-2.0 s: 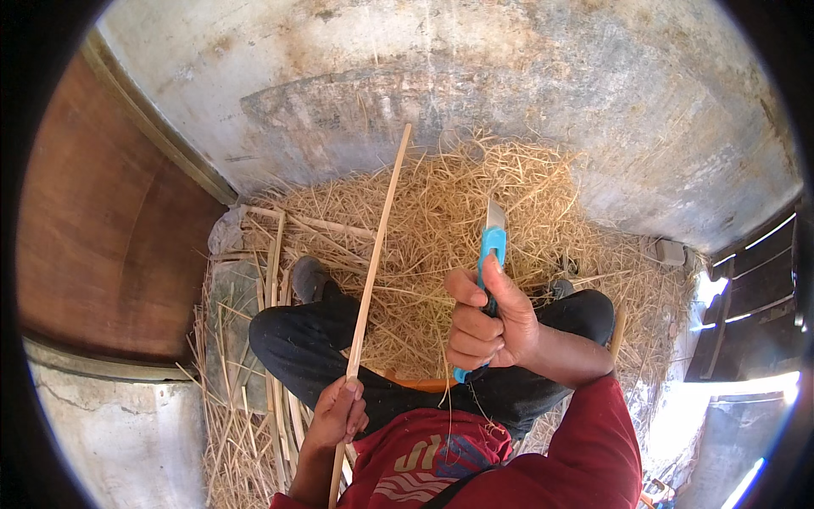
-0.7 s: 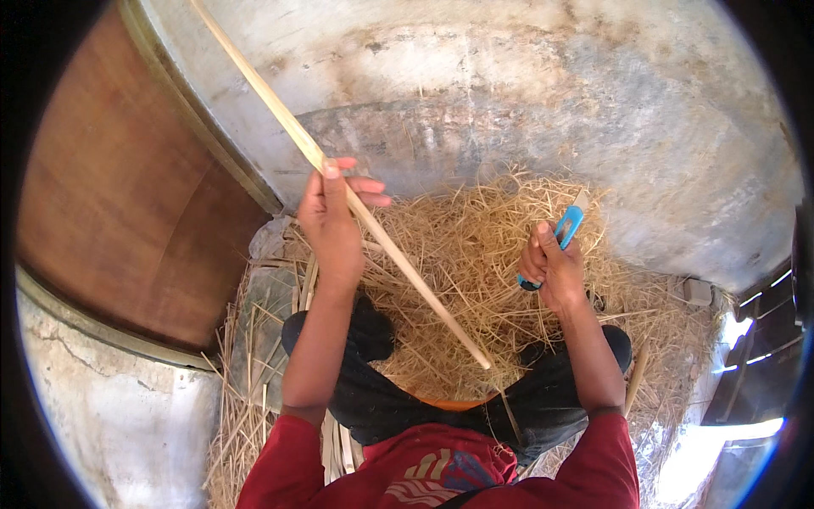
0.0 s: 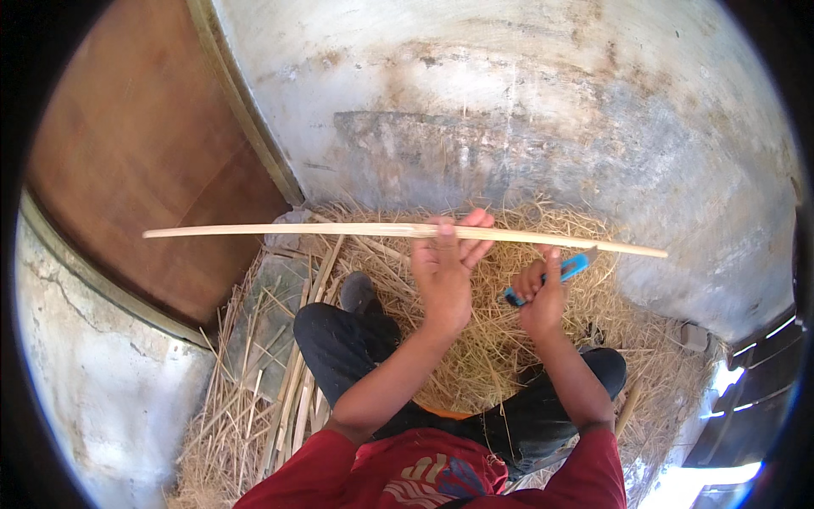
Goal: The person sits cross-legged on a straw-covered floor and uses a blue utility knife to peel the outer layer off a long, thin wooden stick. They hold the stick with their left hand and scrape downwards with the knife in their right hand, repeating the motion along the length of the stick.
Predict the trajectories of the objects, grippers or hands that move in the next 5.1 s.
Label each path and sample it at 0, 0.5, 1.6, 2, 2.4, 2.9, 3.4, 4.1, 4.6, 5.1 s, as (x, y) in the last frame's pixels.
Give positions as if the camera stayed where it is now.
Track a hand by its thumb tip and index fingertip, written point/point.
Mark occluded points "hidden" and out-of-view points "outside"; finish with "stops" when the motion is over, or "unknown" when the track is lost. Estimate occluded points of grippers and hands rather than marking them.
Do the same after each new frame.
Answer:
long thin wooden stick: (413, 230) (491, 239) (483, 248) (487, 255) (485, 249) (495, 248) (481, 239) (486, 295) (495, 313) (501, 306)
blue utility knife: (555, 275) (603, 260) (507, 373) (484, 384) (480, 404) (552, 355) (502, 373) (485, 351) (533, 293) (513, 360)
left hand: (445, 224)/(453, 221) (534, 274)/(536, 276) (419, 357)/(432, 351) (422, 363)/(439, 356) (420, 367)/(435, 357) (418, 373)/(434, 362) (418, 361)/(430, 348) (425, 392)/(432, 380) (435, 400)/(440, 390) (432, 404)/(439, 394)
right hand: (555, 250)/(535, 249) (603, 234)/(595, 255) (495, 387)/(518, 378) (466, 393)/(473, 406) (465, 417)/(464, 418) (553, 360)/(557, 356) (498, 380)/(503, 364) (460, 363)/(502, 353) (514, 300)/(546, 292) (492, 364)/(521, 368)

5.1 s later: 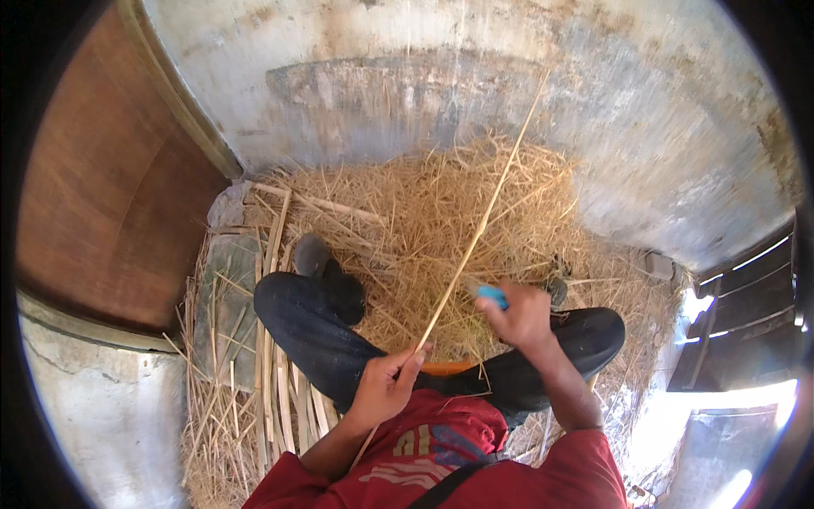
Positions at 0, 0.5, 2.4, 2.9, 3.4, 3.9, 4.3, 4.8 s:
long thin wooden stick: (476, 242) (479, 263) (456, 262) (448, 238) (453, 249) (434, 249) (458, 249) (461, 249)
blue utility knife: (496, 298) (519, 226) (481, 262) (447, 340) (469, 281) (565, 212) (464, 305) (442, 348)
left hand: (421, 358)/(425, 346) (416, 380)/(420, 368) (410, 371)/(424, 372) (394, 355)/(413, 353) (409, 376)/(418, 354) (390, 376)/(402, 360) (405, 370)/(408, 351) (403, 376)/(404, 356)
right hand: (475, 305)/(505, 305) (502, 231)/(534, 241) (462, 274)/(493, 257) (425, 351)/(464, 337) (442, 298)/(483, 289) (547, 200)/(561, 224) (432, 331)/(475, 321) (425, 341)/(466, 329)

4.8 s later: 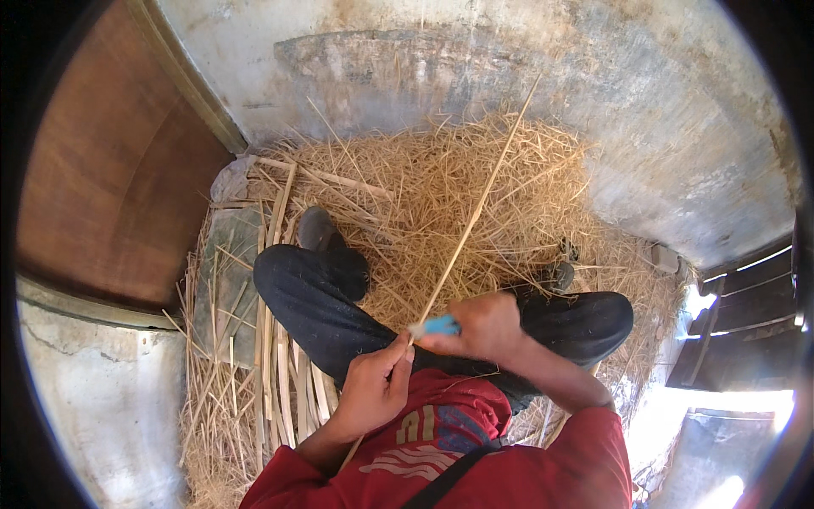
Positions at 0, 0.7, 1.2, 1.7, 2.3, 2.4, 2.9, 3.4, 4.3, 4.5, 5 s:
long thin wooden stick: (472, 223) (499, 267) (462, 227) (472, 237) (464, 232) (470, 233) (474, 212) (466, 208) (459, 215) (451, 230) (502, 268)
blue utility knife: (449, 326) (583, 179) (460, 305) (502, 225) (491, 227) (500, 224) (457, 330) (473, 281) (492, 193) (475, 237) (596, 164)
left hand: (408, 354)/(409, 333) (413, 377)/(422, 360) (404, 343)/(427, 347) (415, 358)/(435, 361) (412, 356)/(428, 356) (413, 360)/(428, 360) (402, 330)/(423, 351) (397, 335)/(404, 363) (398, 331)/(403, 360) (395, 341)/(399, 370) (407, 370)/(408, 399)
right hand: (432, 318)/(474, 307) (555, 173)/(570, 192) (433, 321)/(477, 308) (477, 234)/(511, 231) (469, 233)/(503, 232) (502, 212)/(525, 214) (437, 336)/(473, 319) (440, 305)/(485, 289) (469, 211)/(505, 192) (465, 215)/(481, 242) (573, 156)/(582, 179)

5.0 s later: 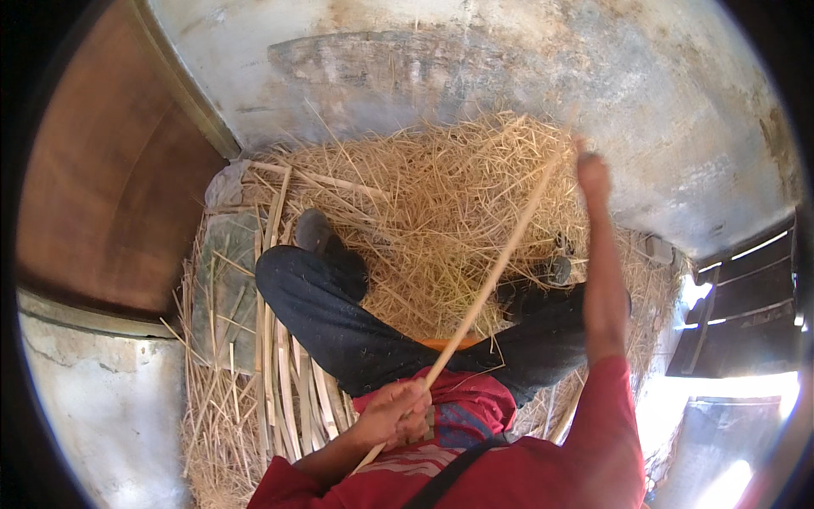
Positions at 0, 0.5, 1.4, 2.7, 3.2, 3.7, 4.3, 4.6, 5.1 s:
long thin wooden stick: (500, 265) (464, 227) (449, 229) (463, 231) (473, 232) (461, 211) (469, 228) (478, 243) (475, 225)
blue utility knife: (585, 159) (456, 328) (530, 234) (471, 271) (486, 251) (503, 250) (472, 276) (509, 217) (450, 333)
left hand: (412, 371)/(414, 400) (408, 355)/(416, 382) (399, 359)/(408, 381) (427, 359)/(433, 368) (423, 362)/(430, 378) (409, 345)/(425, 352) (419, 366)/(432, 354) (426, 368)/(441, 359) (408, 367)/(427, 342)
right hand: (562, 152)/(572, 175) (435, 344)/(478, 323) (526, 229)/(538, 242) (450, 281)/(488, 278) (460, 261)/(493, 255) (494, 247)/(516, 254) (448, 289)/(491, 278) (512, 214)/(536, 216) (427, 346)/(468, 323)

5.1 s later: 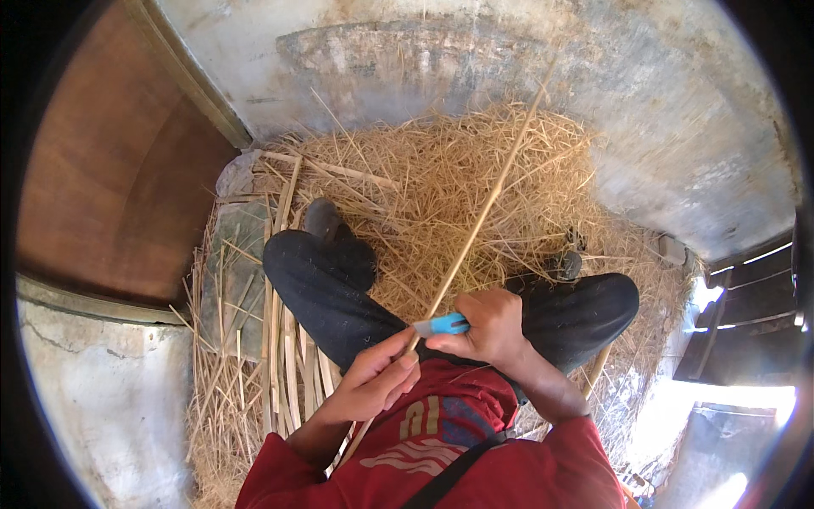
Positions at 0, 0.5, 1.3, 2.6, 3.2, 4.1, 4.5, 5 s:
long thin wooden stick: (485, 214) (484, 234) (465, 212) (492, 214) (509, 250) (459, 257) (461, 250) (457, 256)
blue utility knife: (455, 323) (507, 233) (443, 317) (516, 213) (575, 186) (501, 223) (487, 263) (493, 225)
left hand: (410, 355)/(431, 332) (419, 361)/(437, 335) (406, 363)/(420, 334) (416, 384)/(441, 366) (412, 373)/(432, 363) (449, 307)/(462, 299) (450, 286)/(464, 271) (446, 311)/(459, 294)
right hand: (431, 335)/(474, 314) (463, 262)/(503, 263) (426, 318)/(468, 302) (509, 205)/(535, 210) (559, 165)/(546, 189) (510, 225)/(534, 231) (468, 269)/(504, 262) (505, 236)/(532, 231)

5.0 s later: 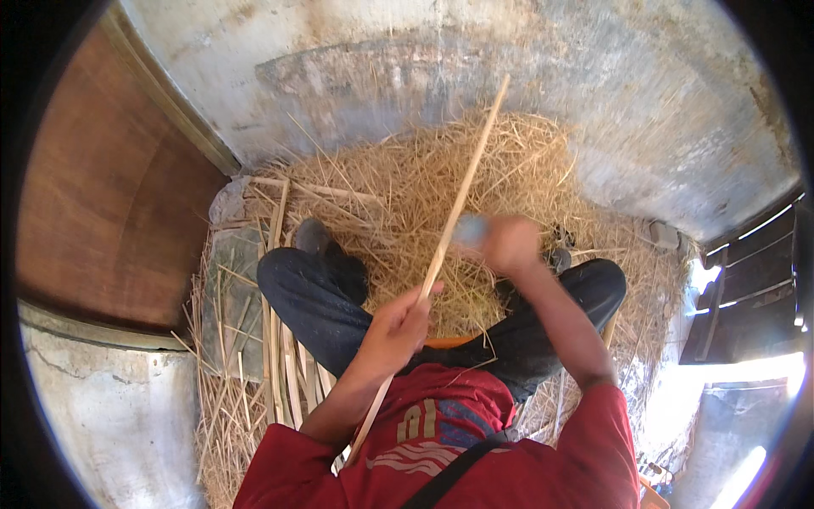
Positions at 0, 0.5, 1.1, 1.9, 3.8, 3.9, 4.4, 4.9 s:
long thin wooden stick: (438, 261) (431, 259) (426, 279) (423, 275) (399, 255) (357, 276) (415, 250) (466, 290)
blue utility knife: (476, 230) (450, 283) (462, 264) (454, 276) (434, 242) (532, 155) (440, 277) (572, 151)
left hand: (430, 314)/(443, 298) (419, 313)/(433, 304) (427, 327)/(436, 300) (417, 325)/(434, 311) (382, 296)/(384, 318) (358, 312)/(362, 333) (391, 295)/(396, 324) (416, 340)/(415, 365)
right hand: (488, 239)/(515, 233) (421, 304)/(464, 288) (454, 268)/(492, 252) (445, 274)/(487, 258) (422, 274)/(453, 232) (485, 190)/(513, 198) (413, 301)/(462, 275) (549, 160)/(563, 185)

